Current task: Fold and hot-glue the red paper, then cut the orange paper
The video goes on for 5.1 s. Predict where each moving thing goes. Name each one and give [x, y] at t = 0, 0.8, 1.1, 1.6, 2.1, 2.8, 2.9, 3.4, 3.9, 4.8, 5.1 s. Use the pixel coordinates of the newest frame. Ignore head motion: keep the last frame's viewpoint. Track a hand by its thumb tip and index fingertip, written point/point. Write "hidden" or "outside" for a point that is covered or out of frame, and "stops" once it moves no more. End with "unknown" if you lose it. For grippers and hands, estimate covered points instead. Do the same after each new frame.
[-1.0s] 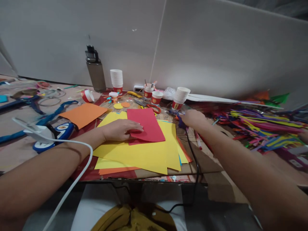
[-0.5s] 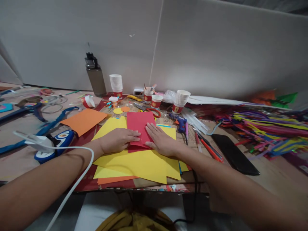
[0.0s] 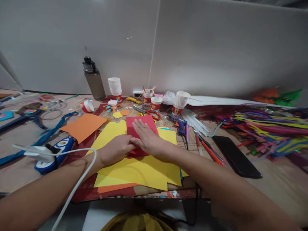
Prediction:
left hand: [131, 148]/[139, 149] [125, 122]/[128, 122] [128, 126]/[131, 119] [145, 132]/[144, 123] [147, 142]/[144, 123] [148, 138]/[146, 123] [147, 137]/[146, 123] [143, 136]/[141, 124] [142, 133]/[143, 127] [139, 166]/[141, 152] [142, 137]/[139, 142]
right hand: [133, 140]/[135, 126] [122, 141]/[124, 126] [123, 138]/[126, 123] [132, 142]/[133, 128] [137, 145]/[134, 130] [137, 143]/[136, 129] [135, 144]/[134, 130] [137, 156]/[136, 139] [156, 161]/[146, 141] [150, 146]/[147, 145] [144, 148]/[141, 146]

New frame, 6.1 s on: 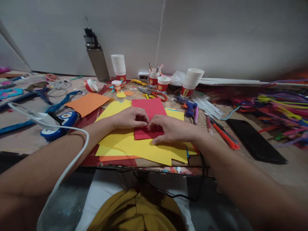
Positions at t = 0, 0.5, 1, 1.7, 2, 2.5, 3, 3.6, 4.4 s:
red paper sheet: [149, 118] [150, 118] [150, 116] [147, 112] [140, 104] [142, 110] [141, 112] stops
blue hot glue gun: [188, 105] [188, 105] [188, 105] [190, 103] [193, 91] [186, 91] [170, 108] stops
left hand: [147, 125]/[148, 124] [148, 124]/[149, 126] [145, 118]/[144, 118] [142, 113]/[138, 114] [138, 105]/[135, 106] [141, 110]/[139, 109] [141, 111]/[138, 111] [140, 109]/[137, 110] [139, 109]/[136, 108]
right hand: [152, 143]/[150, 131] [153, 132]/[151, 133] [160, 109]/[161, 112] [189, 108]/[195, 105] [195, 101]/[195, 103] [181, 109]/[179, 97] [170, 119]/[167, 116] [172, 116]/[176, 117] [173, 116]/[175, 116]

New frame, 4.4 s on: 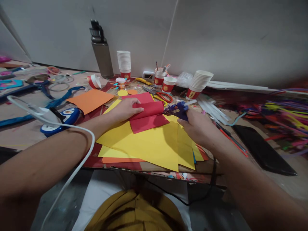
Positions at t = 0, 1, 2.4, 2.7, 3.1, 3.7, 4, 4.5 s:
blue hot glue gun: [178, 110] [163, 116] [159, 113] [155, 114] [154, 114] [150, 117] [163, 114] [176, 110]
left hand: [144, 109]/[140, 108] [142, 109]/[137, 110] [140, 112]/[134, 113] [137, 113]/[131, 114] [137, 113]/[133, 112] [137, 113]/[132, 112] [137, 112]/[131, 112] [140, 112]/[136, 112]
right hand: [179, 119]/[181, 118] [164, 125]/[166, 123] [161, 120]/[165, 121] [156, 121]/[159, 121] [154, 122]/[157, 121] [151, 125]/[154, 124] [163, 121]/[165, 122] [174, 118]/[180, 120]

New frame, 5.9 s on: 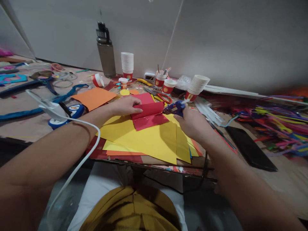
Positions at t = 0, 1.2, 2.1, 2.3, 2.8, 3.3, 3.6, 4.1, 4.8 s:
blue hot glue gun: [175, 108] [176, 113] [155, 114] [160, 114] [150, 113] [148, 114] [153, 116] [158, 115] [164, 115]
right hand: [176, 116]/[181, 115] [173, 120]/[177, 124] [157, 120]/[160, 120] [160, 121]/[163, 122] [152, 120]/[155, 120] [149, 121]/[152, 120] [153, 125]/[158, 126] [158, 123]/[162, 124] [165, 122]/[168, 124]

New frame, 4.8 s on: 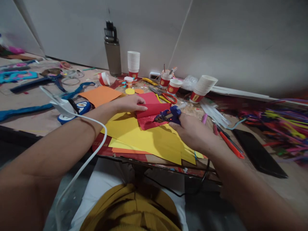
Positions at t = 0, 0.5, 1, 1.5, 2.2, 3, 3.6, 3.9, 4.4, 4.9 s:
blue hot glue gun: [169, 115] [173, 114] [183, 112] [186, 112] [175, 115] [177, 111] [179, 115] [194, 116] [205, 109] hidden
left hand: [147, 111]/[139, 110] [148, 112]/[147, 112] [149, 112]/[147, 112] [149, 111]/[147, 112] [149, 112]/[147, 112] [149, 113]/[146, 113] [149, 114]/[148, 113] [149, 116]/[149, 115] [156, 118]/[153, 117] [157, 124]/[158, 110]
right hand: [170, 122]/[172, 124] [174, 121]/[179, 123] [180, 119]/[186, 122] [184, 119]/[190, 119] [175, 122]/[179, 125] [174, 119]/[179, 120] [180, 122]/[183, 125] [193, 122]/[194, 126] [202, 105]/[206, 107] unknown

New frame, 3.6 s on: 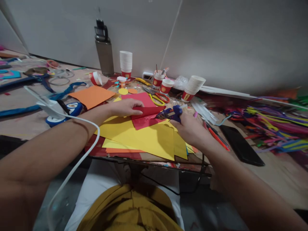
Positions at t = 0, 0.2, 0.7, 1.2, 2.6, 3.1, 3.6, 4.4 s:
blue hot glue gun: [171, 114] [185, 114] [195, 108] hidden [191, 109] stops
left hand: [143, 113]/[141, 113] [143, 115]/[143, 115] [150, 117]/[146, 116] [150, 123]/[151, 110] [150, 125]/[151, 106] [150, 123]/[158, 119] [155, 124]/[154, 124] [138, 132]/[143, 106]
right hand: [172, 121]/[175, 123] [185, 120]/[186, 124] [192, 104]/[196, 105] unknown

